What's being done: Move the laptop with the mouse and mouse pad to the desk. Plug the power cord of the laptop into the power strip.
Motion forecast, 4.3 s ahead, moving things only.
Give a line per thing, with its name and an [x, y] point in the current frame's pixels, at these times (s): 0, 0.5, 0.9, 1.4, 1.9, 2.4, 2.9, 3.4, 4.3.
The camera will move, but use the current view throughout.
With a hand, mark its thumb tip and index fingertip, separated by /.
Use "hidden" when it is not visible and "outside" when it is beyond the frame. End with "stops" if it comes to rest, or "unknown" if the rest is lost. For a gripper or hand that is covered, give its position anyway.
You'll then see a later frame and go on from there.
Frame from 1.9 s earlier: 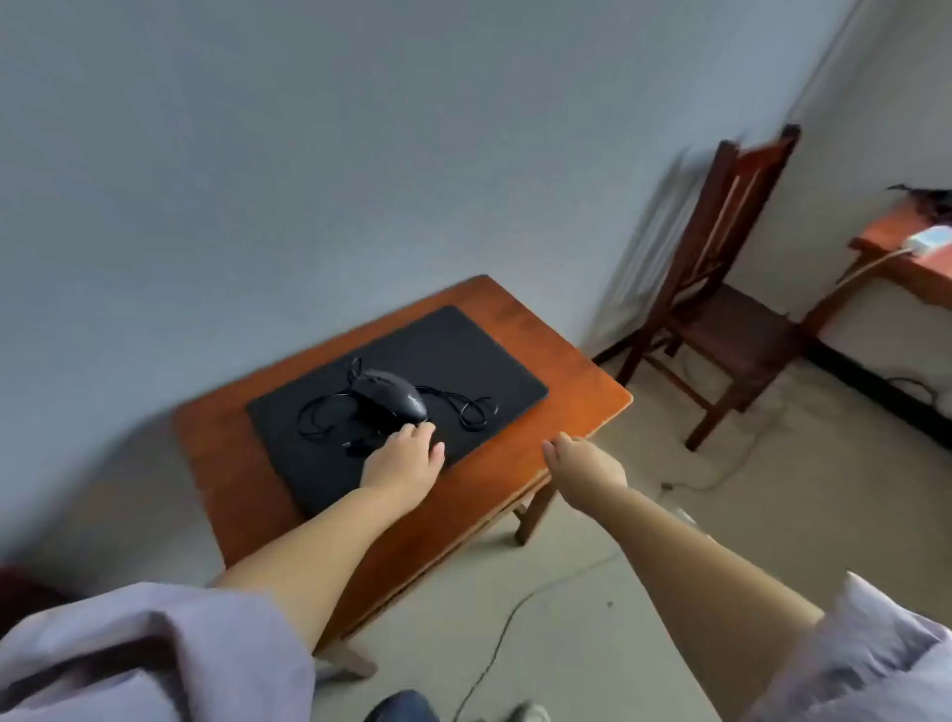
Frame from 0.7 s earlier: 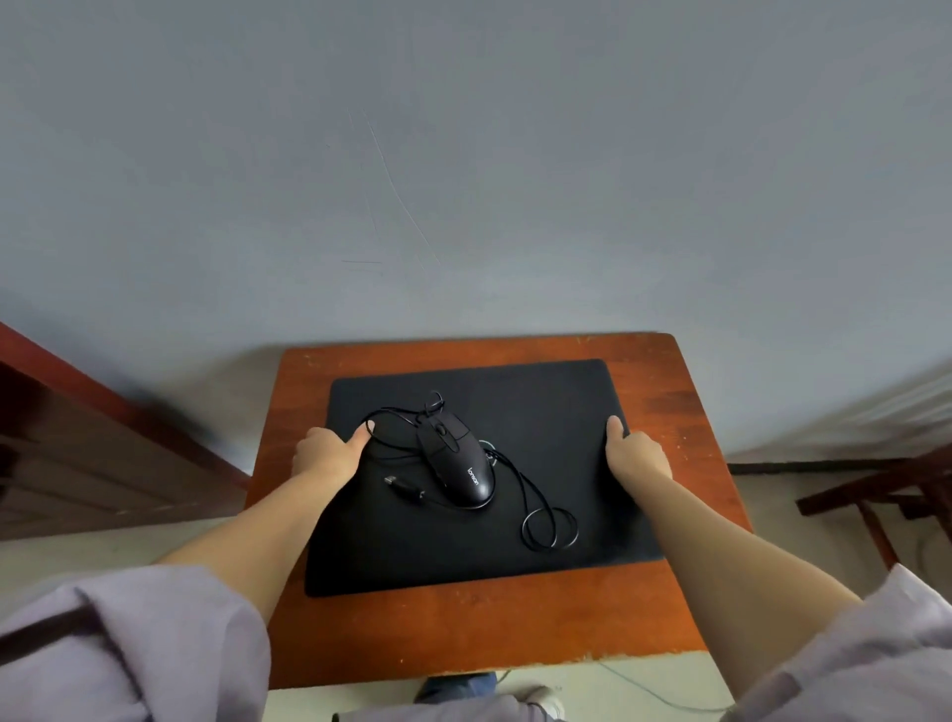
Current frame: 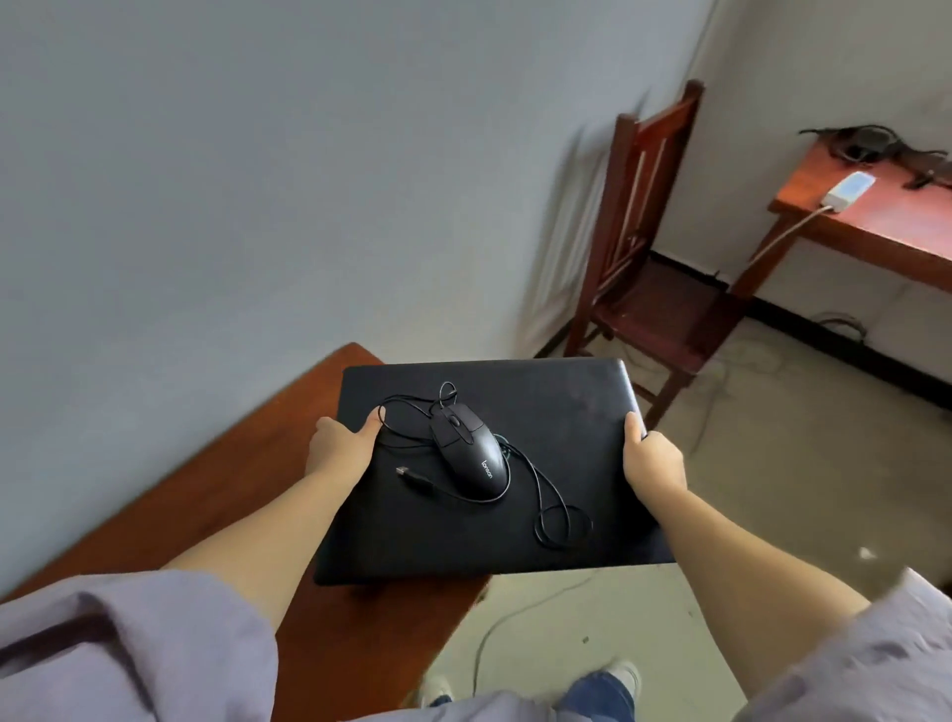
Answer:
black Dell laptop: [491, 467] [874, 515] outside outside outside outside outside outside outside
black wired mouse: [469, 448] [865, 485] outside outside outside outside outside outside outside
left hand: [378, 404]/[340, 435] [759, 408]/[698, 414] [881, 363]/[811, 365] outside/[936, 271] outside outside outside outside [947, 194]/[950, 194]
right hand: [635, 415]/[634, 448] outside outside outside outside outside outside outside outside

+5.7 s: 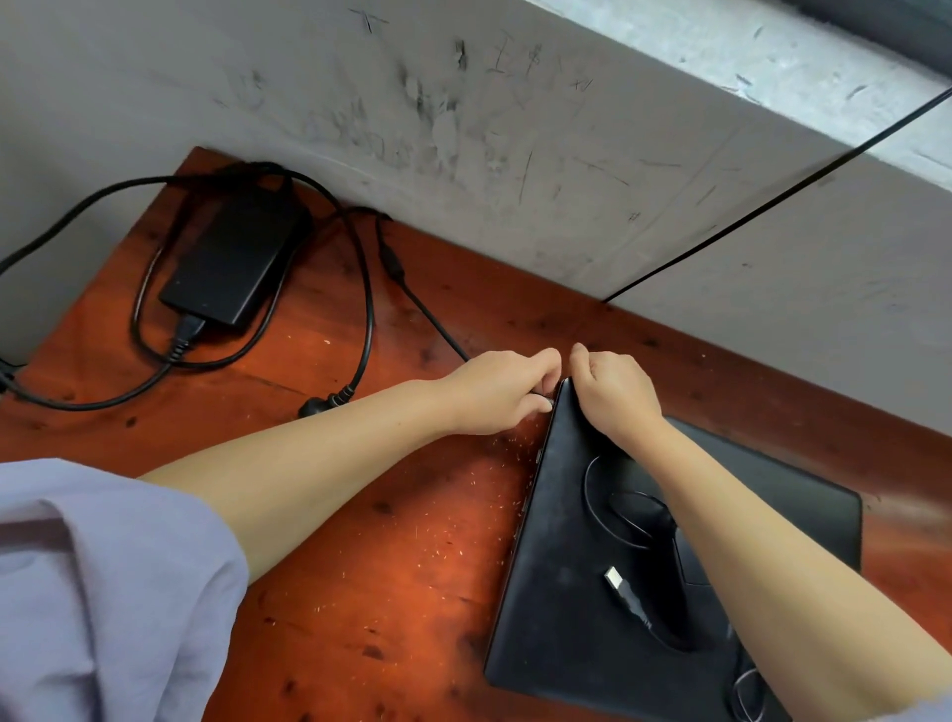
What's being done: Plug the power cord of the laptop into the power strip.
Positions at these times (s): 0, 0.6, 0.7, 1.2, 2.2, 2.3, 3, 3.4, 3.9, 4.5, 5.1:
black power cord with mains plug: [317, 406] [317, 406] [317, 406] [317, 406] [93, 508] [91, 510] [88, 524] [87, 519] [84, 523] [66, 524] [73, 531]
black adapter cable with laptop connector: [464, 354] [454, 376] [456, 378] [506, 415] [505, 429] stops
left hand: [548, 399]/[544, 389] [524, 408]/[518, 398] [524, 407]/[519, 398] [494, 433]/[496, 414] [126, 568]/[59, 531] [125, 567]/[60, 529] [111, 566]/[49, 527] [115, 567]/[53, 531] [113, 566]/[50, 530] stops
right hand: [577, 343]/[582, 394] [553, 360]/[566, 404] [551, 365]/[572, 403] [550, 389]/[537, 382] [84, 508]/[61, 509] [82, 509]/[65, 505] [77, 532]/[62, 520] [81, 521]/[65, 515] [78, 528]/[63, 520] [40, 542]/[50, 520] [46, 544]/[73, 517]

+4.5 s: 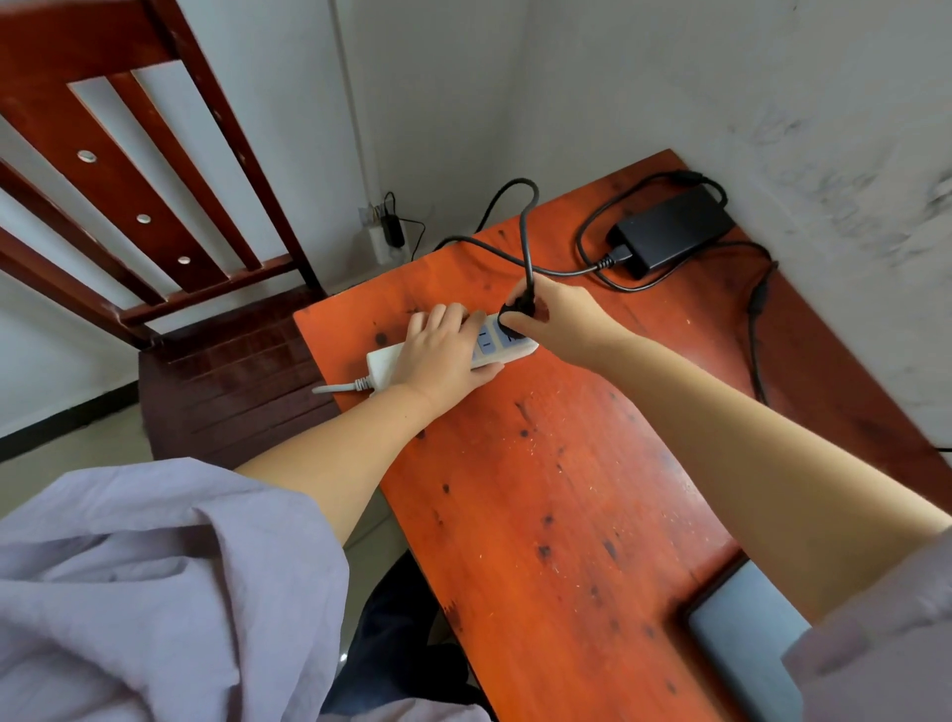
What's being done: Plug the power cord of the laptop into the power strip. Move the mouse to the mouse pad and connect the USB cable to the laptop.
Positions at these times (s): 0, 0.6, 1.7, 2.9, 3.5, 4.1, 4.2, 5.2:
black wired mouse: [922, 686] [922, 686] [922, 686] outside outside outside stops
left hand: [497, 357]/[477, 312] [498, 356]/[476, 310] [514, 399]/[512, 365] outside outside outside outside outside
right hand: [505, 314]/[511, 306] [506, 317]/[521, 313] [648, 407]/[652, 380] outside outside outside outside outside

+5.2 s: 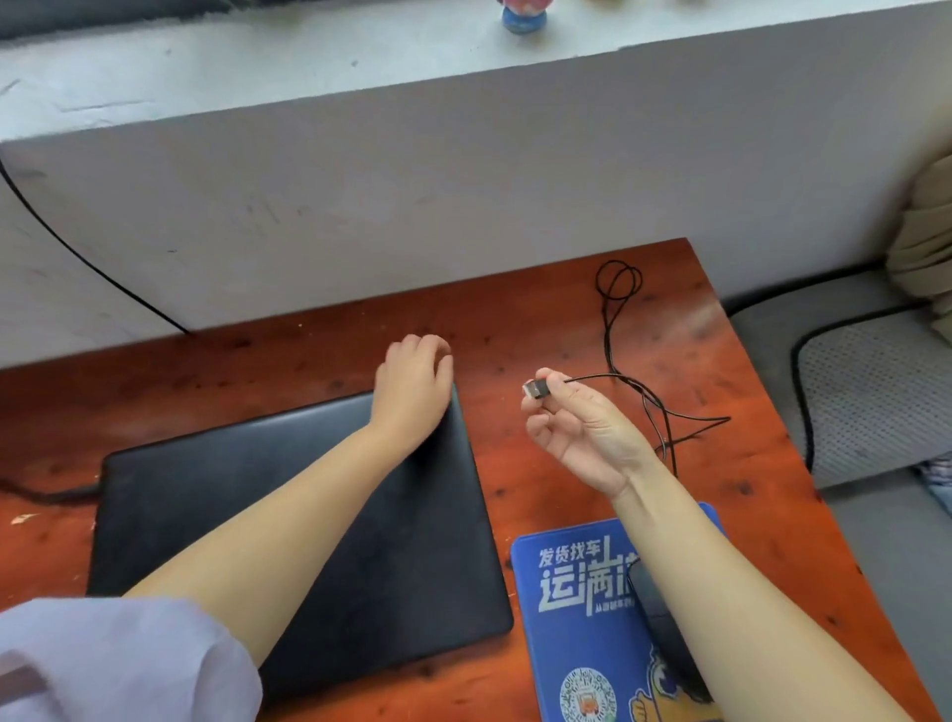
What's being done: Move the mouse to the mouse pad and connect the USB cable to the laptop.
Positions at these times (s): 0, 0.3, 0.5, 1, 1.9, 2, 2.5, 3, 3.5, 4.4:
black Dell laptop: [297, 536] [297, 536] [292, 528] [306, 535] [300, 568] [301, 570] [297, 566] [301, 565] stops
left hand: [444, 355]/[448, 355] [466, 375]/[431, 377] [460, 377]/[436, 393] [447, 367]/[423, 387] [414, 345]/[386, 369] [417, 345]/[387, 371] [423, 345]/[392, 371] [423, 345]/[392, 371] [428, 351]/[402, 374] [432, 351]/[404, 377]
right hand: [541, 380]/[534, 377] [555, 363]/[541, 358] [555, 360]/[547, 354] [541, 378]/[525, 370] [464, 393]/[460, 391] [465, 397]/[460, 395] [461, 400]/[462, 401] [464, 409]/[461, 400] [469, 413]/[458, 400] [470, 420]/[461, 405]

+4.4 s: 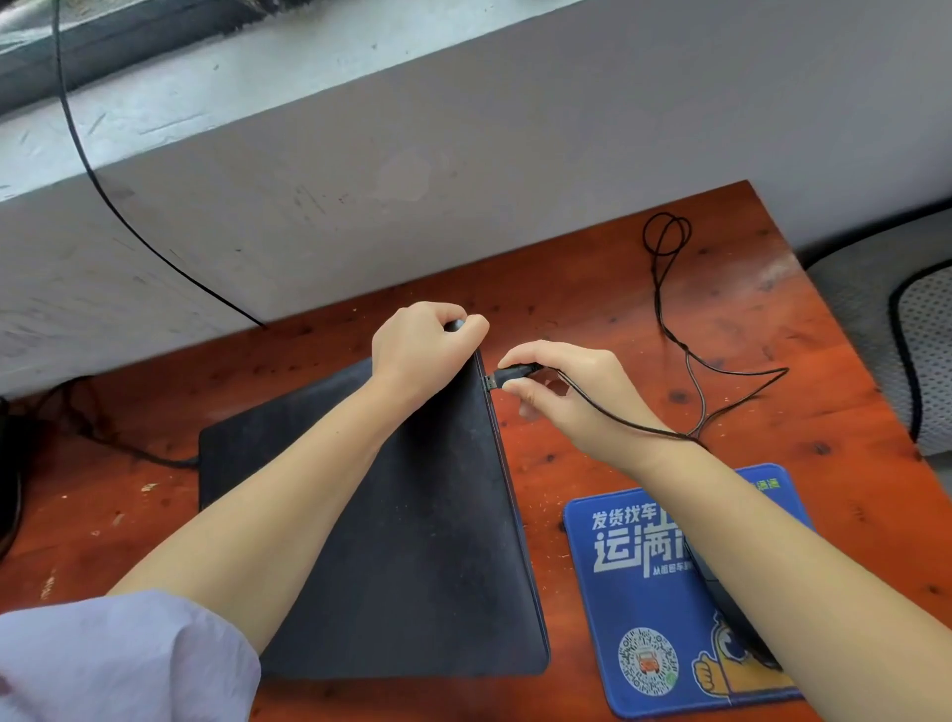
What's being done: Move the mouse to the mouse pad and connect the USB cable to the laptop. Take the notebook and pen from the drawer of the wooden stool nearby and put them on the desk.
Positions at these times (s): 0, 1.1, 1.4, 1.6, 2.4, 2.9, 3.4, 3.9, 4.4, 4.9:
black Dell laptop: [366, 521] [374, 488] [377, 489] [372, 482] stops
left hand: [469, 320]/[444, 346] [490, 332]/[484, 356] [502, 344]/[487, 355] [510, 349]/[488, 347] outside outside outside outside outside outside
right hand: [508, 383]/[498, 369] [506, 442]/[511, 439] [512, 445]/[523, 451] [511, 445]/[526, 447] outside outside outside outside outside outside

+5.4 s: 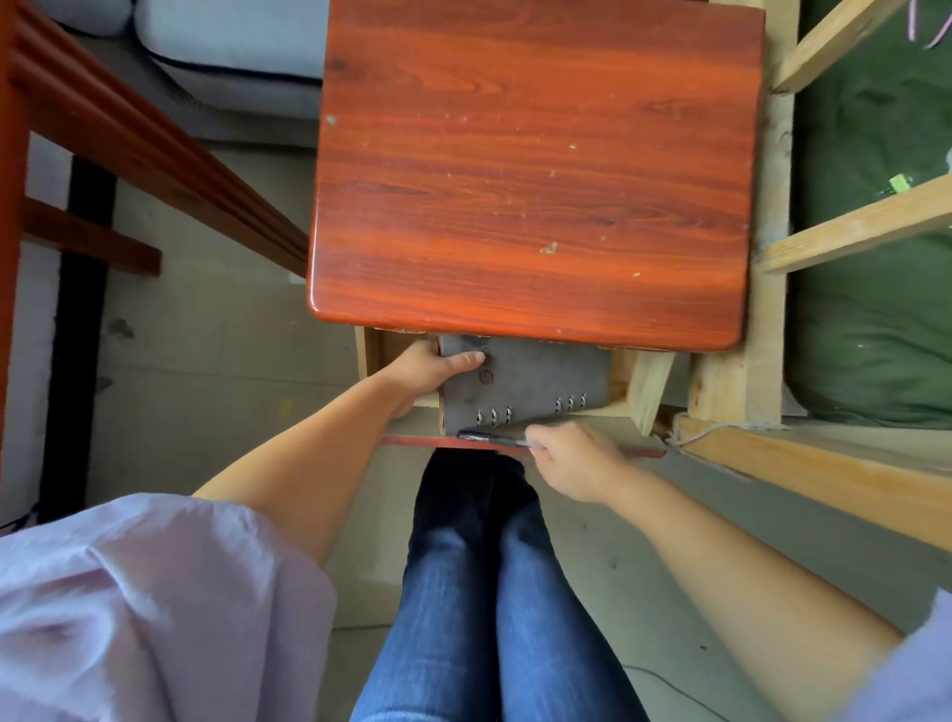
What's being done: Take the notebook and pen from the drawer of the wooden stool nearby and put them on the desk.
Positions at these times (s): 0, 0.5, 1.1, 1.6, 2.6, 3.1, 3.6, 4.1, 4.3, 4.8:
wooden drawer: [513, 396] [513, 396] [515, 393] [526, 346] hidden hidden hidden hidden hidden hidden
gray ring-bound notebook: [524, 383] [498, 437] [507, 503] [515, 420] [270, 550] hidden hidden outside outside outside
black pen: [506, 441] [690, 463] [629, 452] [654, 396] [757, 313] hidden hidden outside outside outside
left hand: [482, 355]/[481, 350] [443, 440]/[450, 435] [498, 509]/[495, 499] [506, 422]/[513, 409] [152, 611]/[196, 547] unknown
right hand: [541, 445]/[544, 454] [659, 488]/[634, 497] [590, 466]/[571, 449] [605, 392]/[600, 369] [572, 365]/[544, 370] unknown

